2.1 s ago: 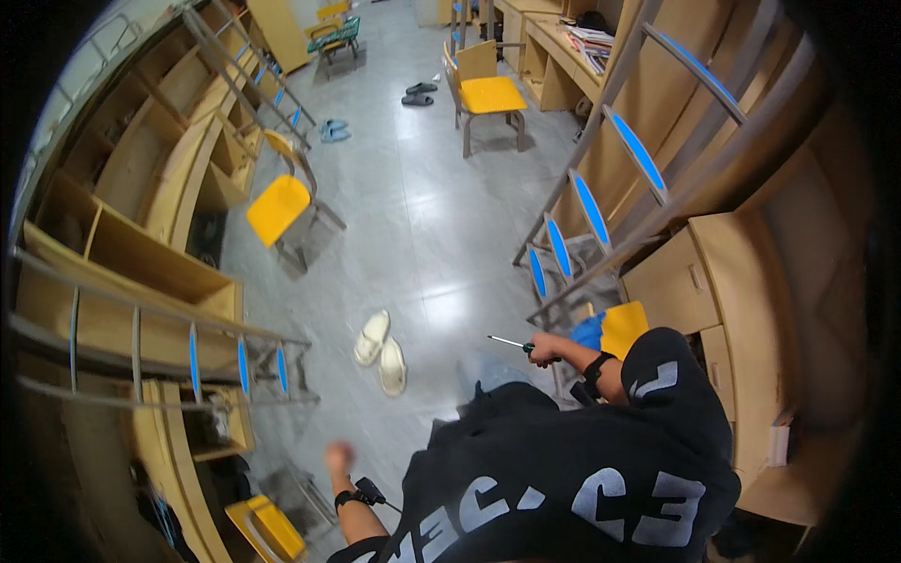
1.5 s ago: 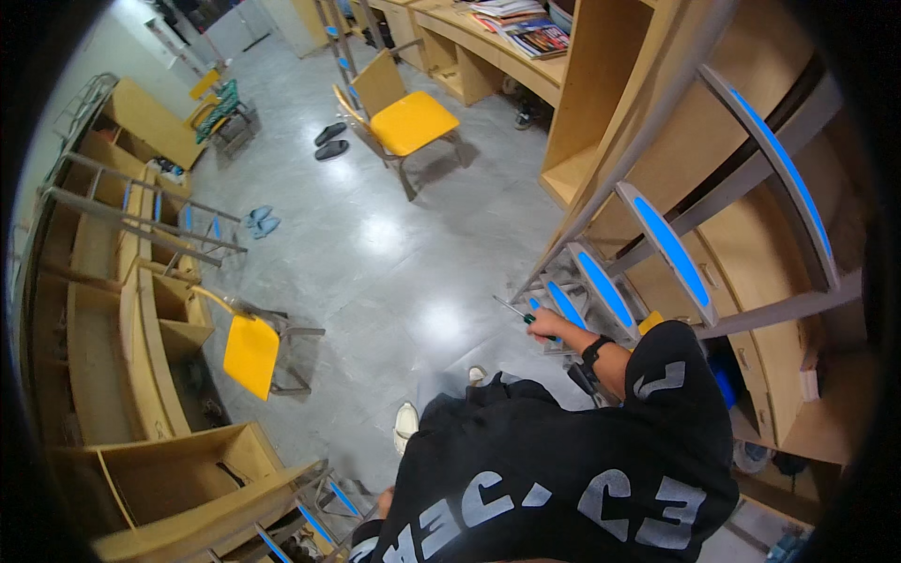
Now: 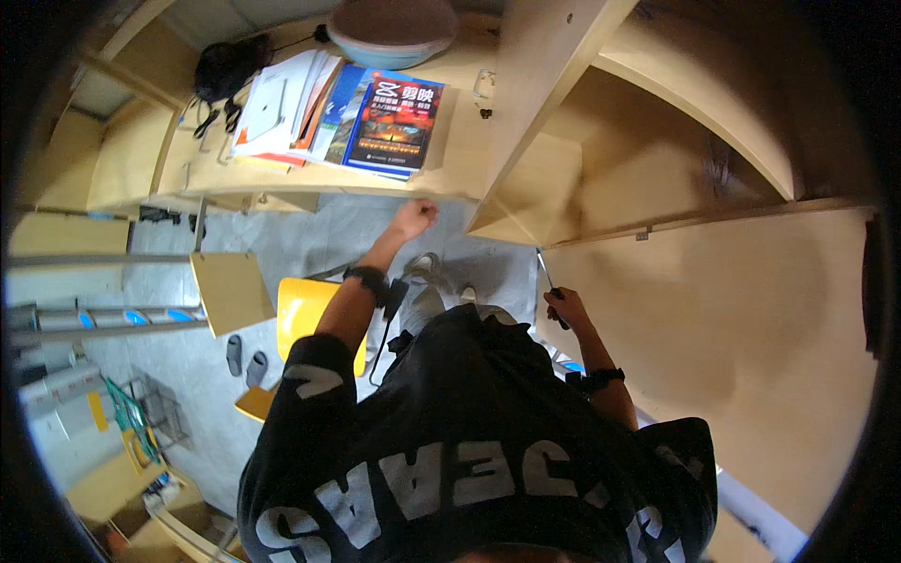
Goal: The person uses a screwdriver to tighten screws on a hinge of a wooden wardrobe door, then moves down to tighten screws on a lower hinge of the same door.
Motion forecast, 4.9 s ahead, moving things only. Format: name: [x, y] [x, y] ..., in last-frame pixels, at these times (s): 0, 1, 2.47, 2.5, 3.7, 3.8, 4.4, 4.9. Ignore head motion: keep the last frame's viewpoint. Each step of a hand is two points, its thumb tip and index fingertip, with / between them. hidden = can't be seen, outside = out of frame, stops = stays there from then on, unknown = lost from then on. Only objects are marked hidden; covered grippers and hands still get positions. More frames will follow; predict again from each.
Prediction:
green-handled screwdriver: [553, 289] [481, 379] [444, 385] [446, 381] [462, 345] [472, 340] [554, 322] [724, 417]
left hand: [434, 210]/[437, 214] [465, 101]/[478, 92] [488, 95]/[489, 92] [488, 94]/[487, 90] [467, 122]/[465, 122] [464, 124]/[463, 122] [536, 263]/[536, 270] [809, 325]/[814, 337]
right hand: [545, 294]/[549, 302] [474, 376]/[471, 382] [437, 380]/[434, 385] [437, 379]/[434, 385] [448, 344]/[452, 349] [457, 339]/[461, 345] [536, 318]/[551, 314] [705, 439]/[725, 418]

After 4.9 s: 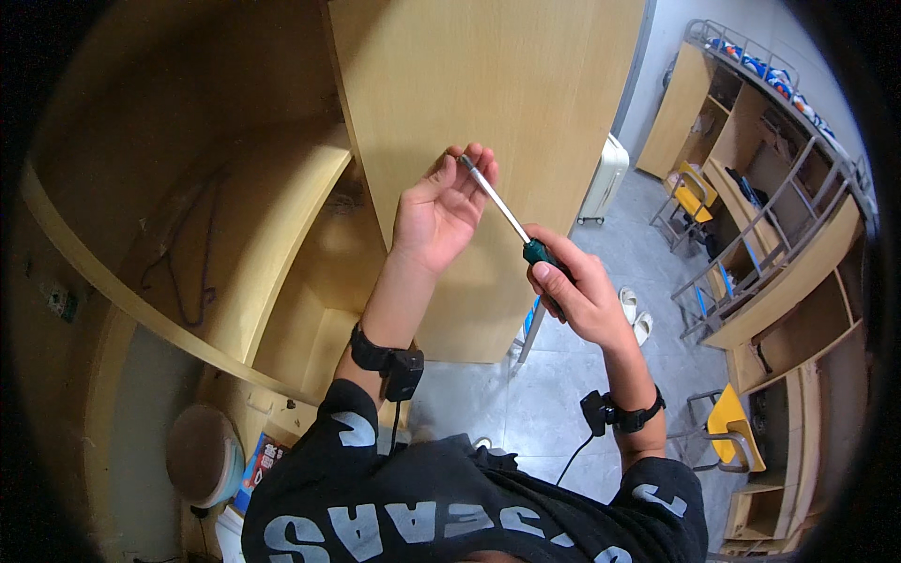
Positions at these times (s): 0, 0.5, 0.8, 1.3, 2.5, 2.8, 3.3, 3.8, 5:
green-handled screwdriver: [527, 241] [527, 215] [516, 151] [436, 16] outside outside hidden hidden hidden
small dark screw: [460, 158] [460, 134] [439, 54] outside hidden hidden hidden hidden hidden
left hand: [446, 157]/[455, 149] [443, 126]/[455, 125] [443, 61]/[453, 75] outside/[373, 1] outside outside outside [261, 9]/[242, 4] outside
right hand: [543, 261]/[530, 235] [546, 231]/[521, 213] [545, 168]/[511, 168] [497, 61]/[485, 13] outside outside unknown

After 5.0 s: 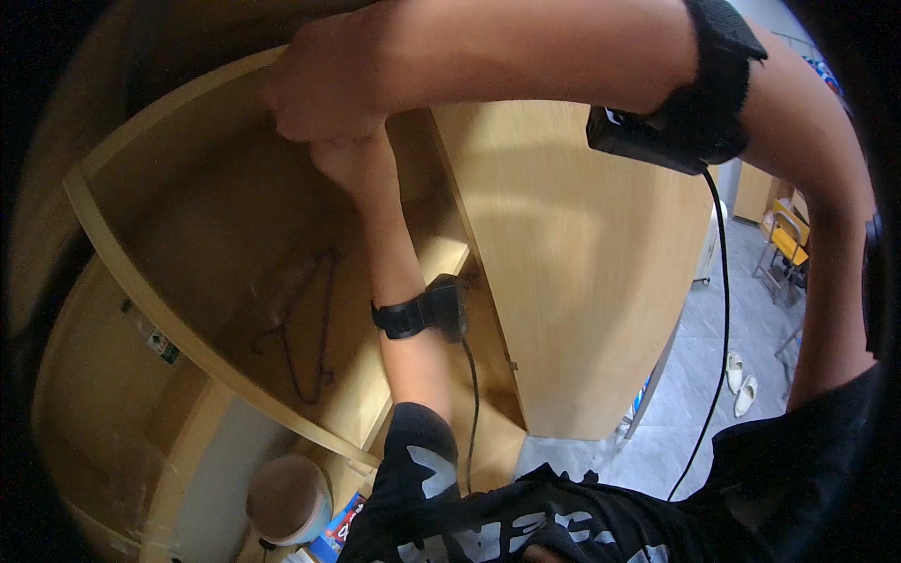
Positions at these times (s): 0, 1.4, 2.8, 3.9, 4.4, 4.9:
left hand: [378, 90]/[348, 90] [355, 91]/[306, 83] [393, 77]/[357, 69] [377, 78]/[355, 79] [384, 84]/[359, 76] [381, 84]/[357, 73]

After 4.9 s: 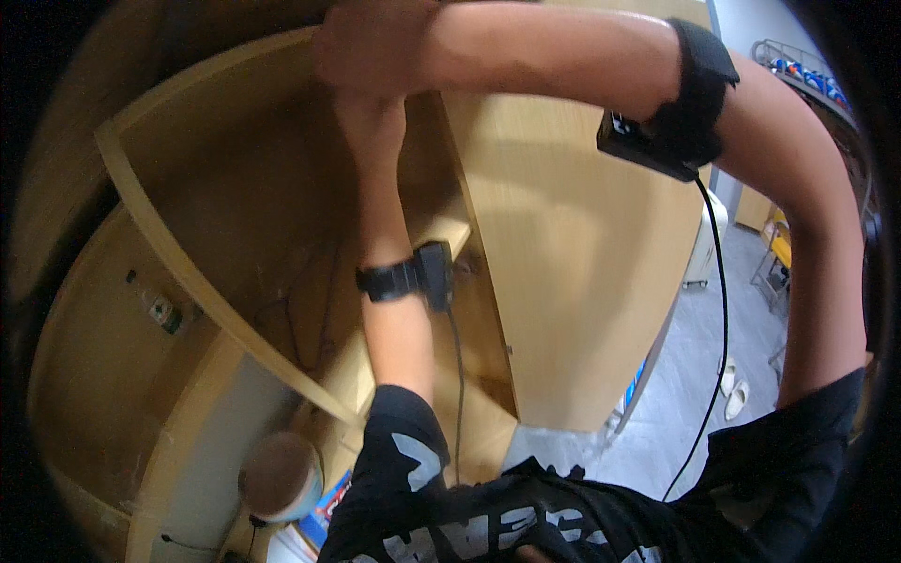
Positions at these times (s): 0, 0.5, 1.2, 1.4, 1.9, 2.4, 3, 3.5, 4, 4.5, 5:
green-handled screwdriver: hidden hidden [548, 501] [545, 517] [537, 529] [520, 504] [482, 495] [472, 496] [472, 505] [475, 509] [484, 509]
left hand: [402, 74]/[380, 61] [479, 244]/[467, 205] [374, 452]/[376, 449] [370, 435]/[372, 430] [384, 434]/[385, 432] [375, 443]/[371, 442] [417, 466]/[427, 465] [416, 467]/[428, 468] [380, 431]/[380, 431] [393, 448]/[389, 444] [399, 456]/[393, 458]
right hand: [379, 73]/[369, 60] [653, 174]/[639, 160] [558, 508]/[571, 515] [550, 522]/[556, 532] [540, 536]/[546, 547] [524, 511]/[537, 519] [490, 504]/[498, 506] [476, 505]/[487, 512] [479, 513]/[492, 518] [480, 517]/[493, 520] [485, 516]/[493, 515]

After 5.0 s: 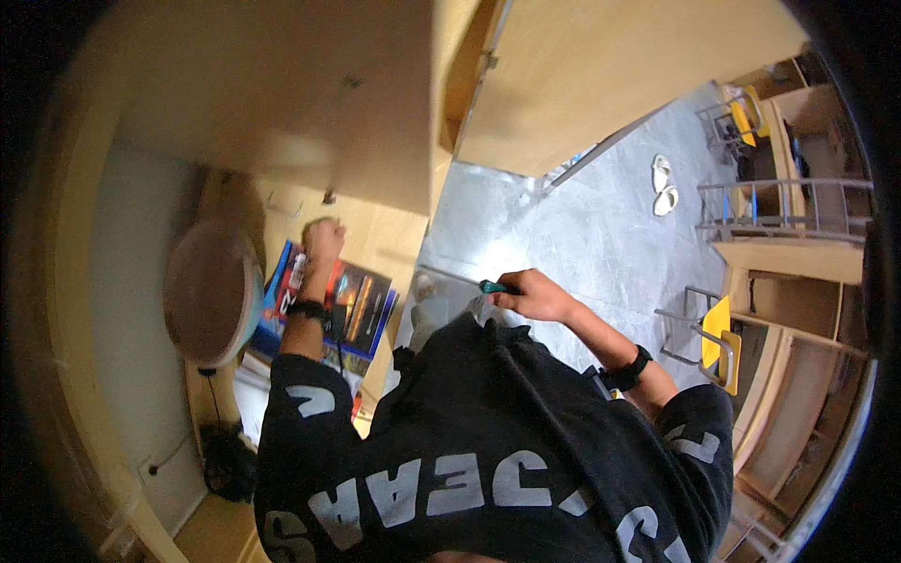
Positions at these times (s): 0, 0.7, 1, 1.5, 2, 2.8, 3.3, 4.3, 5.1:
green-handled screwdriver: [491, 287] [558, 208] [558, 195] [541, 145] [492, 113] stops
small dark screw: hidden [553, 153] [551, 143] [534, 99] [489, 73] hidden hidden hidden hidden
left hand: [343, 226]/[336, 230] [529, 139]/[535, 143] [521, 133]/[526, 137] [513, 99]/[518, 103] [475, 79]/[480, 81] stops
right hand: [499, 298]/[501, 294] [566, 220]/[560, 237] [566, 205]/[559, 223] [550, 152]/[540, 167] [494, 118]/[488, 132] stops

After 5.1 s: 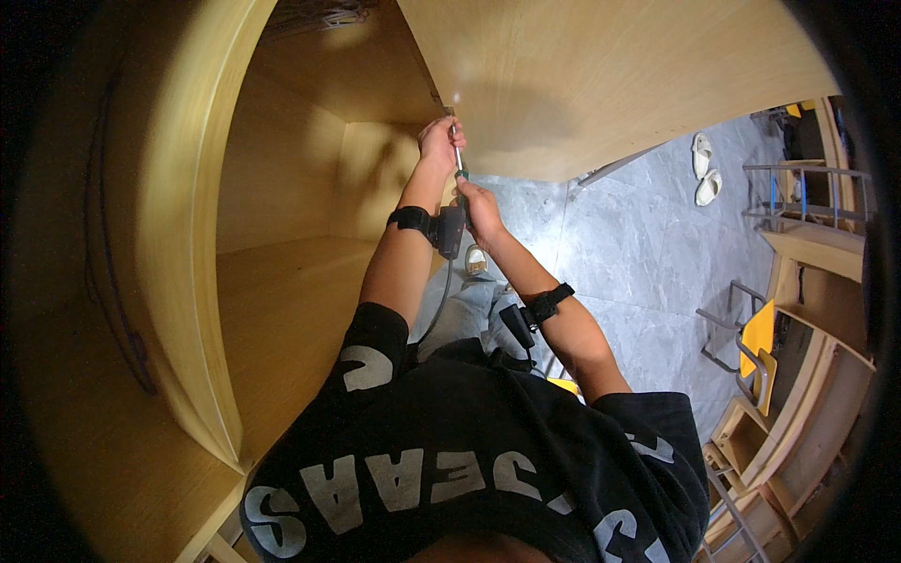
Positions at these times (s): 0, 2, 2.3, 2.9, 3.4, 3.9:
left hand: [451, 115]/[454, 118] [462, 146]/[475, 150] [456, 151]/[468, 153] [456, 162]/[473, 165] [447, 161]/[467, 169] [460, 152]/[479, 160]
right hand: [463, 177]/[457, 193] [476, 199]/[460, 199] [475, 199]/[461, 200] [472, 201]/[462, 196] [473, 193]/[461, 183] [479, 195]/[465, 188]

